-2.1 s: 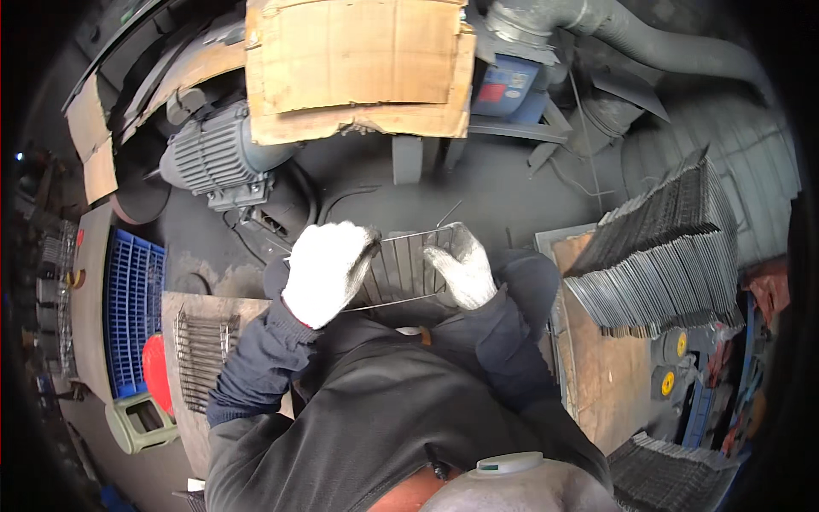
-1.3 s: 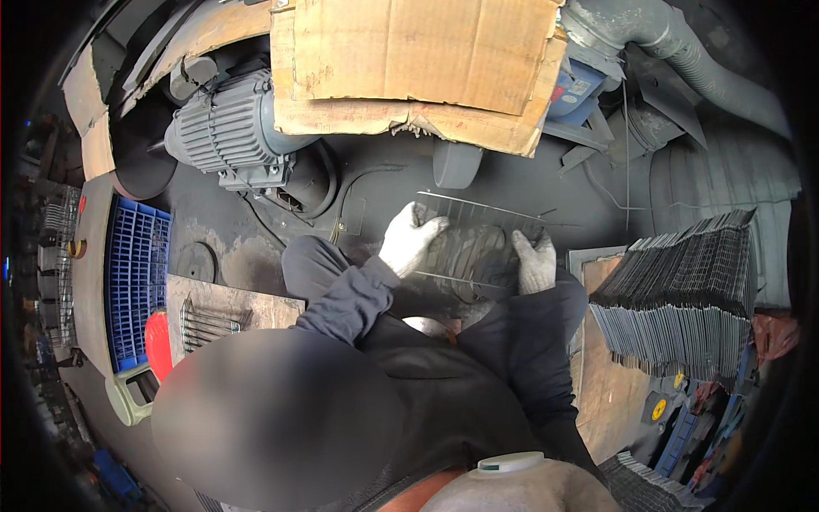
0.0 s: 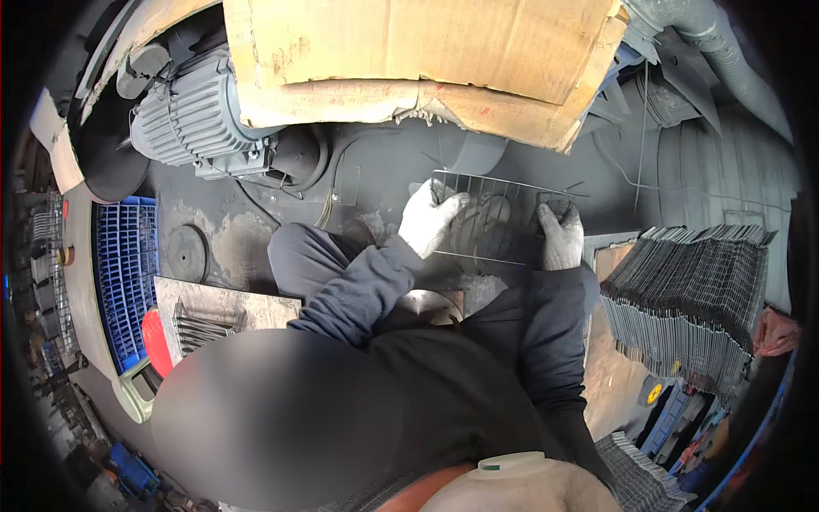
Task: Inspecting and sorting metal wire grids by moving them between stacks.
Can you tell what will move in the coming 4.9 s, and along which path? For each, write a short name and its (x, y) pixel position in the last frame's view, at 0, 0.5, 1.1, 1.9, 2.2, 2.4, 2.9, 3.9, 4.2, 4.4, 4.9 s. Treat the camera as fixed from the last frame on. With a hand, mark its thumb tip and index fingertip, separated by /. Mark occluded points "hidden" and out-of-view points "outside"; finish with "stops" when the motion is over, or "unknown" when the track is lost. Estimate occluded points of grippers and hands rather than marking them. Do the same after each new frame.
metal wire grid: (495, 221) (486, 222) (487, 232) (462, 223) (336, 249) (369, 297) (451, 238) (446, 213) (469, 215) (423, 214) (419, 217)
left hand: (465, 195)/(457, 194) (455, 198)/(446, 202) (450, 197)/(450, 198) (421, 198)/(429, 196) (275, 234)/(271, 236) (350, 292)/(329, 274) (393, 254)/(386, 236) (415, 193)/(406, 191) (430, 197)/(418, 196) (387, 197)/(382, 197) (384, 199)/(377, 198)
right hand: (542, 205)/(547, 194) (532, 203)/(535, 191) (542, 225)/(540, 208) (516, 214)/(511, 202) (414, 245)/(429, 222) (414, 275)/(466, 226) (491, 279)/(504, 245) (493, 201)/(501, 189) (514, 201)/(521, 188) (466, 198)/(473, 185) (465, 191)/(470, 181)

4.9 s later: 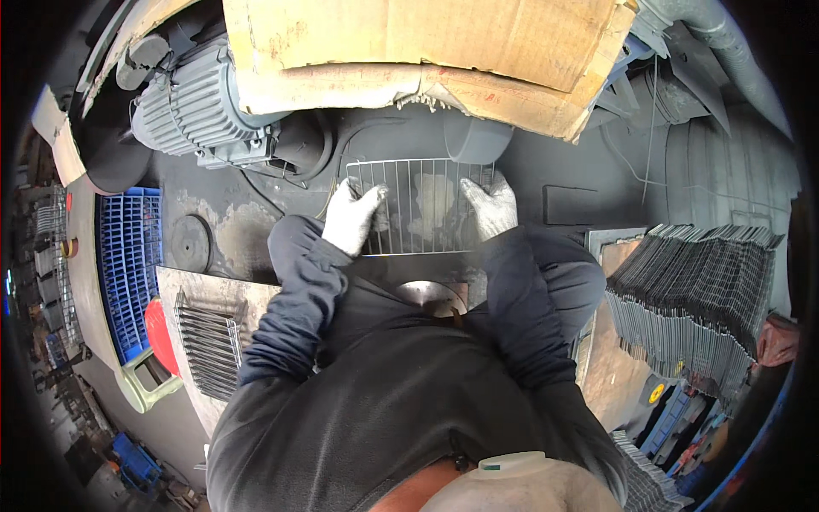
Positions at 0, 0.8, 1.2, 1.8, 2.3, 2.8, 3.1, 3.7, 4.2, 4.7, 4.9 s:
metal wire grid: (420, 207) (463, 214) (359, 217) (353, 260) (437, 215) (452, 184) (415, 187) (498, 242) (491, 254) (462, 265) (451, 266)
left hand: (384, 189)/(377, 189) (418, 185)/(425, 186) (303, 205)/(308, 200) (291, 288)/(282, 273) (388, 226)/(371, 212) (415, 185)/(398, 179) (374, 189)/(359, 186) (432, 235)/(428, 220) (420, 247)/(411, 233) (409, 245)/(404, 243) (394, 239)/(393, 236)
right hand: (466, 181)/(472, 171) (523, 221)/(525, 203) (424, 206)/(424, 195) (427, 245)/(422, 225) (483, 210)/(489, 194) (493, 177)/(501, 163) (455, 177)/(459, 162) (553, 252)/(567, 245) (548, 263)/(565, 252) (530, 274)/(527, 247) (521, 280)/(513, 252)

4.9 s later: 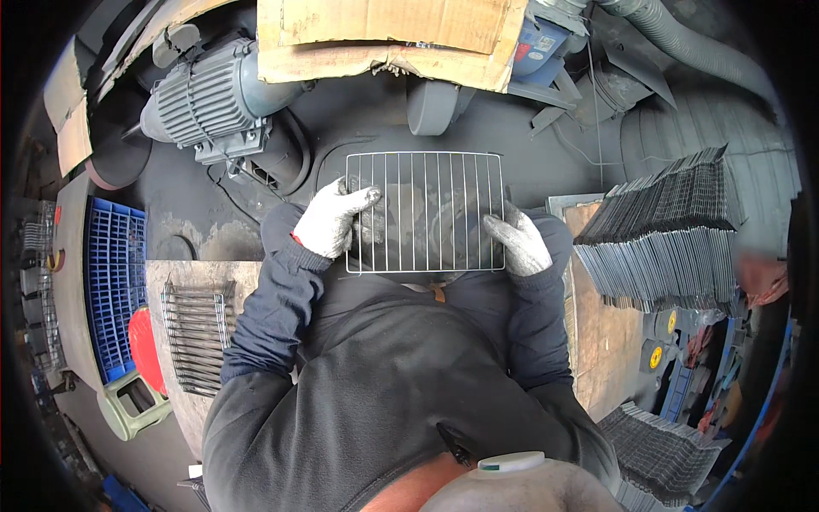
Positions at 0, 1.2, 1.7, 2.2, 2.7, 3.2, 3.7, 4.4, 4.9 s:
metal wire grid: (425, 212) (428, 189) (416, 195) (406, 179) (445, 169) (439, 164) (437, 206) (437, 176) (429, 169)
left hand: (373, 190)/(372, 191) (383, 197)/(378, 195) (370, 208)/(368, 205) (359, 184)/(364, 185) (402, 172)/(410, 174) (398, 164)/(407, 166) (382, 224)/(379, 217) (397, 179)/(386, 178) (398, 168)/(376, 167)
right hand: (489, 219)/(478, 200) (512, 188)/(574, 179) (477, 183)/(479, 168) (463, 189)/(457, 185) (505, 171)/(503, 178) (500, 163)/(495, 169) (497, 215)/(497, 190) (482, 167)/(485, 156) (467, 156)/(471, 146)

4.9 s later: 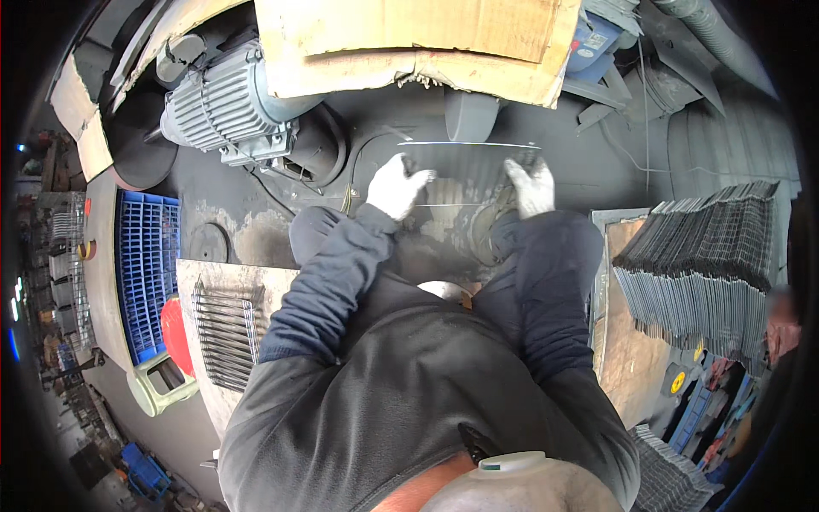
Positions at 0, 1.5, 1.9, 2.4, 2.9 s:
metal wire grid: (466, 175) (493, 214) (460, 196) (475, 184) (486, 190)
left hand: (433, 175)/(410, 171) (435, 205)/(429, 199) (420, 186)/(406, 193) (440, 174)/(427, 173) (453, 178)/(443, 179)
right hand: (507, 163)/(512, 152) (541, 223)/(558, 210) (506, 191)/(513, 185) (514, 177)/(520, 164) (525, 183)/(530, 173)

